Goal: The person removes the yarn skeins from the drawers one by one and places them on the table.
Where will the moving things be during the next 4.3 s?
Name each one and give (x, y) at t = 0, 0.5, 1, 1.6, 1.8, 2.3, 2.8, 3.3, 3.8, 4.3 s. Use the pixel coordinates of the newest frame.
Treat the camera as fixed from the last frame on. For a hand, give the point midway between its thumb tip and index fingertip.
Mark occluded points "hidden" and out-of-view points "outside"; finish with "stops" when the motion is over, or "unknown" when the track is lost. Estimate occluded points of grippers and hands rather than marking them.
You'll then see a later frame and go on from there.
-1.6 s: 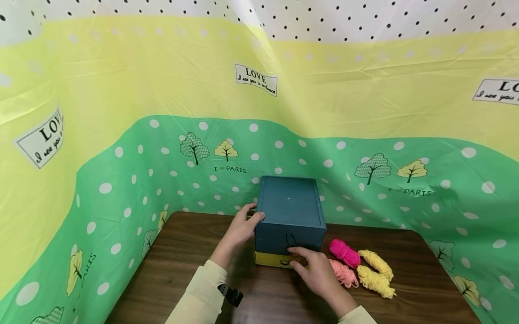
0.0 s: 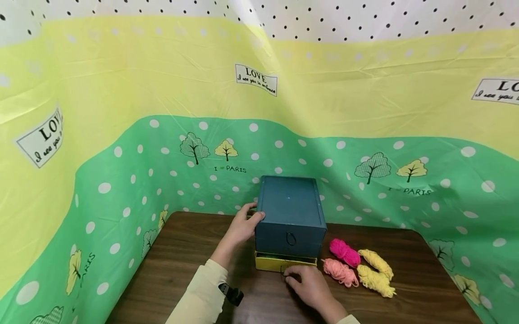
yellow drawer with black loop handle: (283, 264) (285, 269) (285, 272) (286, 276) stops
right hand: (293, 280) (292, 290) (292, 298) (295, 309) (295, 313) (294, 317) (296, 314) (298, 302) (299, 285) (296, 284)

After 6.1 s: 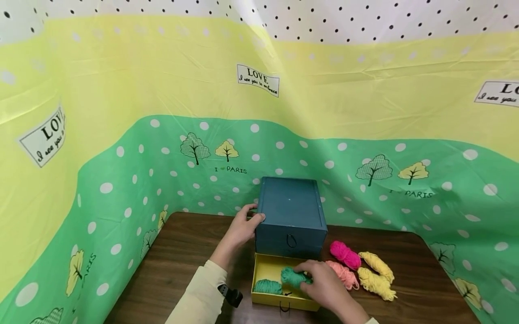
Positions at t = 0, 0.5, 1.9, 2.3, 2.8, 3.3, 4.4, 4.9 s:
green yarn skein: (295, 278) (306, 278) (337, 282) (341, 290) (342, 291) (348, 298) stops
right hand: (305, 282) (315, 282) (347, 286) (352, 293) (352, 293) (343, 279) (292, 285) (283, 288)

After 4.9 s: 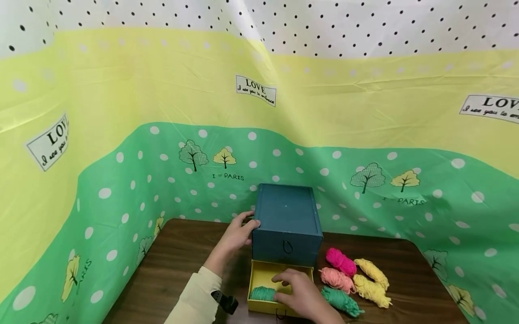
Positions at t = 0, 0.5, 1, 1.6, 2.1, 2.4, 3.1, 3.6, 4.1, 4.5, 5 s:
green yarn skein: (264, 293) (264, 293) (263, 294) (264, 293) (268, 292) (273, 290) (285, 285) (299, 282) (316, 276) (327, 275) (347, 284)
right hand: (280, 293) (274, 295) (273, 297) (273, 297) (280, 295) (284, 292) (297, 288) (313, 286) (332, 281) (345, 282) (364, 288)

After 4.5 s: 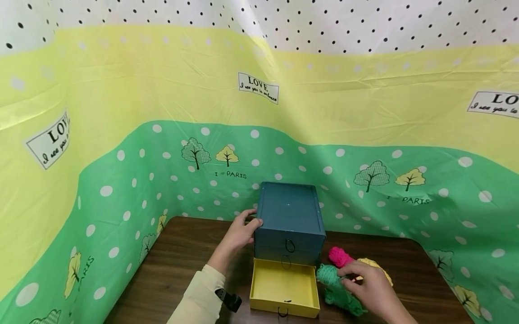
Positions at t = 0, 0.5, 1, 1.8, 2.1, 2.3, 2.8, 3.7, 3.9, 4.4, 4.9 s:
green yarn skein: (329, 275) (350, 284) (364, 292) (371, 304) (369, 303) (368, 302) (373, 305) stops
right hand: (348, 282) (367, 288) (381, 296) (389, 309) (387, 307) (386, 303) (367, 293) (342, 299) (336, 301) (323, 306) (313, 314)

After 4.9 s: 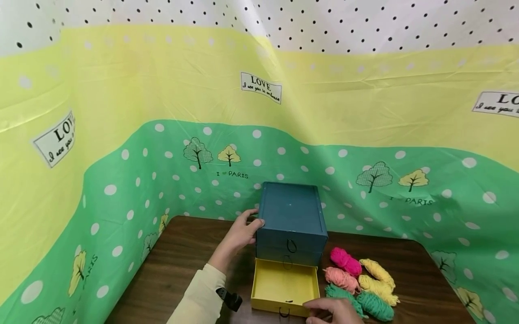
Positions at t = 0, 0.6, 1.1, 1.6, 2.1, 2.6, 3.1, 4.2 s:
yellow drawer with black loop handle: (285, 288) (285, 288) (285, 288) (285, 287) (286, 286) (285, 282) (285, 276) (284, 268)
right hand: (315, 315) (305, 322) (297, 323) outside (291, 320) (290, 313) (290, 299) (292, 282)

